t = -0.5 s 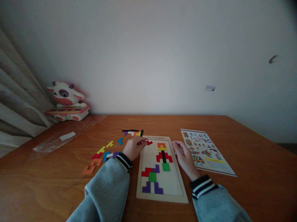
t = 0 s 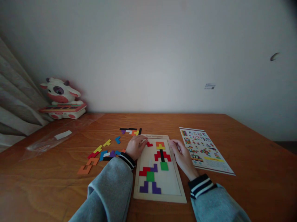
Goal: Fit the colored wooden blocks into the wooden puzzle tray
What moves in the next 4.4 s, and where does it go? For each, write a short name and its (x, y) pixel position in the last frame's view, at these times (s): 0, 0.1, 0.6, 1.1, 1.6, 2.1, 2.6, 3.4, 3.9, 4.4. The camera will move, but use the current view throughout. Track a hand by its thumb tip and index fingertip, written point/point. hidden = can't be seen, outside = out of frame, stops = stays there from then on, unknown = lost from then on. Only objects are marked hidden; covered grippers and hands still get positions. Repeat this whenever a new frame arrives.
left hand: (147, 141)/(148, 140) (147, 144)/(150, 143) (148, 152)/(154, 147) (149, 147)/(152, 144) (148, 148)/(152, 145) (149, 148)/(152, 146) (149, 148)/(150, 144) (148, 143)/(148, 144) (149, 153)/(153, 149) (149, 154)/(151, 144)

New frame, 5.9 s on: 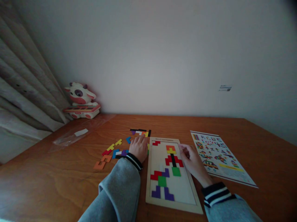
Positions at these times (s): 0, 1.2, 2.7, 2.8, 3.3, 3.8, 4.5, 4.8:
purple L-shaped wooden block: (133, 133) (135, 138) (158, 144) (158, 144) (159, 144) stops
left hand: (147, 143)/(148, 140) (135, 139)/(138, 139) (160, 154)/(162, 151) (160, 153)/(162, 151) (160, 153)/(162, 151) (161, 155)/(163, 152) (161, 154)/(164, 151) (149, 141)/(149, 138)

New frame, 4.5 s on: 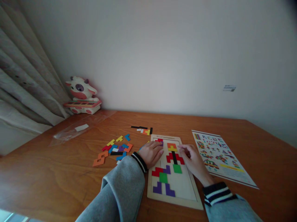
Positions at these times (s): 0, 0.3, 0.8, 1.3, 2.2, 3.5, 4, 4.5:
left hand: (162, 152)/(165, 149) (150, 139)/(150, 136) (142, 137)/(143, 139) (141, 140)/(144, 139) (159, 151)/(163, 151) (161, 151)/(163, 149) stops

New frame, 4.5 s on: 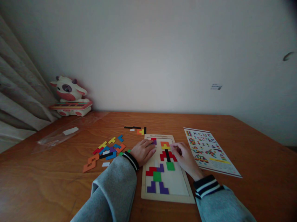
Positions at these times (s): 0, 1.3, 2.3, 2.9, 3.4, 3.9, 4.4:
blue L-shaped wooden block: (137, 149) (137, 149) (137, 149) (137, 147) (136, 144) (137, 142) (155, 150)
left hand: (154, 151)/(157, 147) (154, 151)/(156, 146) (136, 140)/(135, 135) (135, 151)/(136, 147) (133, 147)/(138, 143) (132, 144)/(138, 142) (149, 148)/(153, 149)

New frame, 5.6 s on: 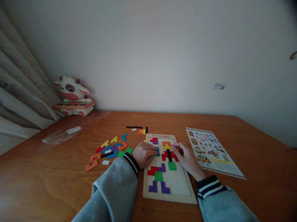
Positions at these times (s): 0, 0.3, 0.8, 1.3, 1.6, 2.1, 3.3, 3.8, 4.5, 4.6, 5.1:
blue L-shaped wooden block: (124, 137) (124, 137) (124, 137) (124, 137) (124, 137) (124, 137) (131, 137) (135, 139) (151, 142) (152, 148) (154, 151)
left hand: (153, 155)/(159, 154) (153, 155)/(159, 154) (151, 155)/(158, 152) (152, 155)/(159, 153) (152, 155)/(158, 153) (150, 152)/(157, 148) (127, 135)/(128, 135) (133, 140)/(134, 139) (148, 148)/(152, 142) (151, 150)/(154, 147) (152, 152)/(155, 149)

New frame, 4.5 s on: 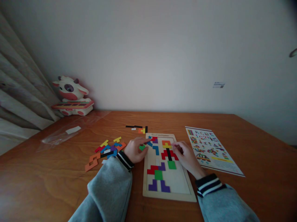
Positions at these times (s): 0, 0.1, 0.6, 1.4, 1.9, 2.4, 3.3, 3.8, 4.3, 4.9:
blue L-shaped wooden block: (150, 141) (152, 147) (153, 150) (153, 152) (154, 154) (156, 155) stops
left hand: (148, 147)/(151, 141) (150, 149)/(154, 146) (152, 151)/(154, 148) (151, 154)/(154, 152) (153, 157)/(155, 155) (154, 159)/(157, 156) (156, 159)/(160, 152) (158, 161)/(159, 153) (154, 157)/(157, 152) (154, 158)/(160, 156)

